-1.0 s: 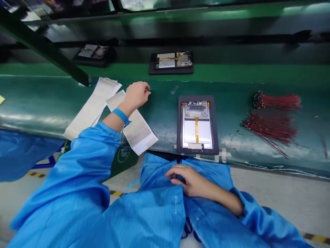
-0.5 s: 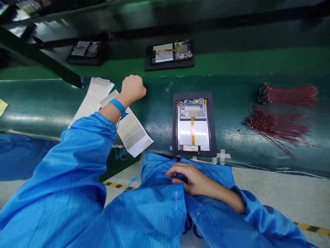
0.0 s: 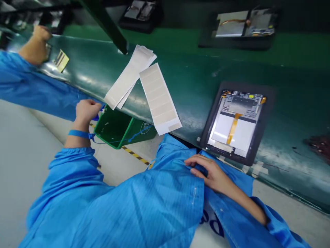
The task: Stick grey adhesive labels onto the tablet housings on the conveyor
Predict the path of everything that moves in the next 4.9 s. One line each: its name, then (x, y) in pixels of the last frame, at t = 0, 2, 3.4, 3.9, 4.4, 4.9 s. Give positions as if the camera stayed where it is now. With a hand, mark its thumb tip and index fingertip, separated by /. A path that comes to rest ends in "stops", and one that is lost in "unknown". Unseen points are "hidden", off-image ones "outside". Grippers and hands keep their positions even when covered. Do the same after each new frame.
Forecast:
open tablet housing on black foam pad: (236, 123) (236, 123) outside outside stops
open tablet housing on black foam pad: (243, 25) (243, 25) (243, 25) (306, 7) (242, 110) (234, 109)
left hand: (103, 105)/(102, 107) (197, 132)/(204, 116) (226, 39)/(220, 38) unknown
right hand: (189, 169)/(185, 165) outside/(323, 154) outside (319, 20)/(321, 20) (273, 94)/(273, 90) (292, 141)/(280, 141)

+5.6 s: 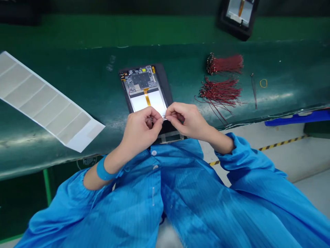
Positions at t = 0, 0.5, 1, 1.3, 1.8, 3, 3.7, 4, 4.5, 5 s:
sheet of grey adhesive labels: (45, 101) (45, 101) (45, 101) (45, 101) (45, 101) (45, 122) (58, 117) stops
grey adhesive label: hidden hidden hidden hidden hidden (66, 143) (147, 124) stops
left hand: (162, 121)/(160, 124) (147, 128)/(150, 124) (153, 132)/(158, 127) (153, 130)/(161, 125) (98, 140)/(88, 125) (62, 151)/(65, 143) (141, 143)/(145, 130) (145, 137)/(150, 124) (145, 135)/(148, 124) (143, 134)/(148, 123)
right hand: (169, 117)/(170, 120) (165, 123)/(165, 125) (167, 123)/(166, 125) (167, 123)/(166, 125) (167, 118)/(159, 115) (73, 139)/(78, 144) (155, 121)/(157, 123) (156, 121)/(156, 124) (157, 121)/(156, 124) (163, 126)/(156, 122)

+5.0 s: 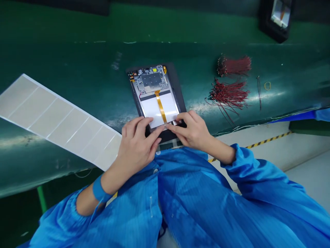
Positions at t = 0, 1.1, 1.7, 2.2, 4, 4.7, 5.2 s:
open tablet housing on black foam pad: outside outside outside outside outside (155, 99) (155, 99)
left hand: (155, 139)/(160, 127) (129, 77)/(126, 79) (51, 59)/(48, 61) (74, 71)/(68, 76) (99, 19)/(81, 1) (166, 168)/(170, 163) (165, 147)/(173, 142)
right hand: (176, 130)/(168, 126) (180, 133)/(171, 127) (181, 133)/(172, 128) (184, 132)/(175, 125) outside (184, 74)/(172, 66) (206, 101)/(205, 101)

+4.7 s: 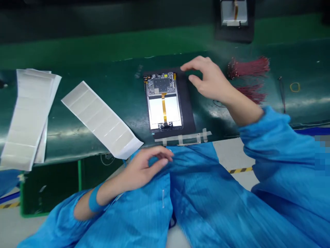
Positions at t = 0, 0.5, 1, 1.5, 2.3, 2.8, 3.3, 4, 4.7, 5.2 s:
sheet of grey adhesive labels: (101, 121) (101, 121) (101, 121) (101, 121) (101, 121) (101, 121) (101, 121) (101, 121) (80, 133) (70, 138)
grey adhesive label: hidden hidden hidden hidden hidden hidden hidden hidden (111, 152) (97, 154)
left hand: (169, 158)/(173, 155) (169, 139)/(175, 135) (188, 124)/(188, 122) (170, 127)/(170, 123) (163, 135)/(170, 130) (165, 136)/(174, 128) (161, 136)/(168, 129) (170, 136)/(177, 130) (112, 167)/(87, 153) (96, 158)/(79, 144)
right hand: (192, 77)/(181, 72) (215, 102)/(215, 103) (193, 121)/(197, 127) (182, 124)/(181, 127) (177, 128)/(177, 130) (179, 129)/(178, 131) (178, 129)/(178, 131) (180, 124)/(177, 124) (122, 141)/(113, 128) (111, 142)/(107, 139)

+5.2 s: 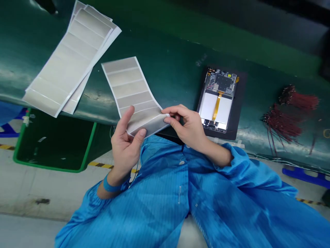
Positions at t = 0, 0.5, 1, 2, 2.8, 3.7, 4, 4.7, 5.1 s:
sheet of grey adhesive labels: (134, 98) (144, 100) (139, 97) (125, 88) stops
grey adhesive label: (147, 125) (149, 122) (152, 116) (209, 122) (208, 121) stops
left hand: (146, 129)/(131, 108) (141, 122)/(141, 118) (139, 119)/(141, 113) (194, 129)/(203, 121) (194, 129)/(206, 120) (195, 128)/(204, 119) (199, 130)/(207, 121) (188, 130)/(204, 125) (195, 124)/(202, 117)
right hand: (165, 118)/(161, 114) (167, 115)/(157, 114) (166, 119)/(163, 122) (218, 122)/(217, 125) (217, 122)/(216, 125) (212, 123)/(211, 123) (223, 122)/(218, 121) (215, 136)/(214, 126) (207, 131)/(204, 126)

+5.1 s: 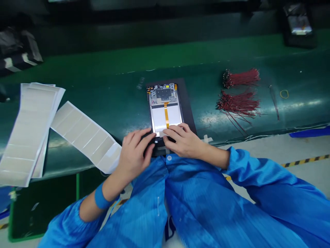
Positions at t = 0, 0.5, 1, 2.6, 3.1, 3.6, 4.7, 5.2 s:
open tablet housing on black foam pad: (166, 112) (166, 112) (166, 112) (166, 112) (166, 112) (166, 112) (170, 39) (174, 19)
left hand: (151, 142)/(155, 133) (149, 85)/(145, 86) (154, 87)/(151, 86) unknown
right hand: (168, 142)/(165, 138) (168, 143)/(165, 139) (169, 141)/(167, 139) (171, 141)/(166, 139) (171, 141)/(164, 140) (171, 142)/(164, 141) (166, 63)/(160, 67) (155, 108)/(149, 102)

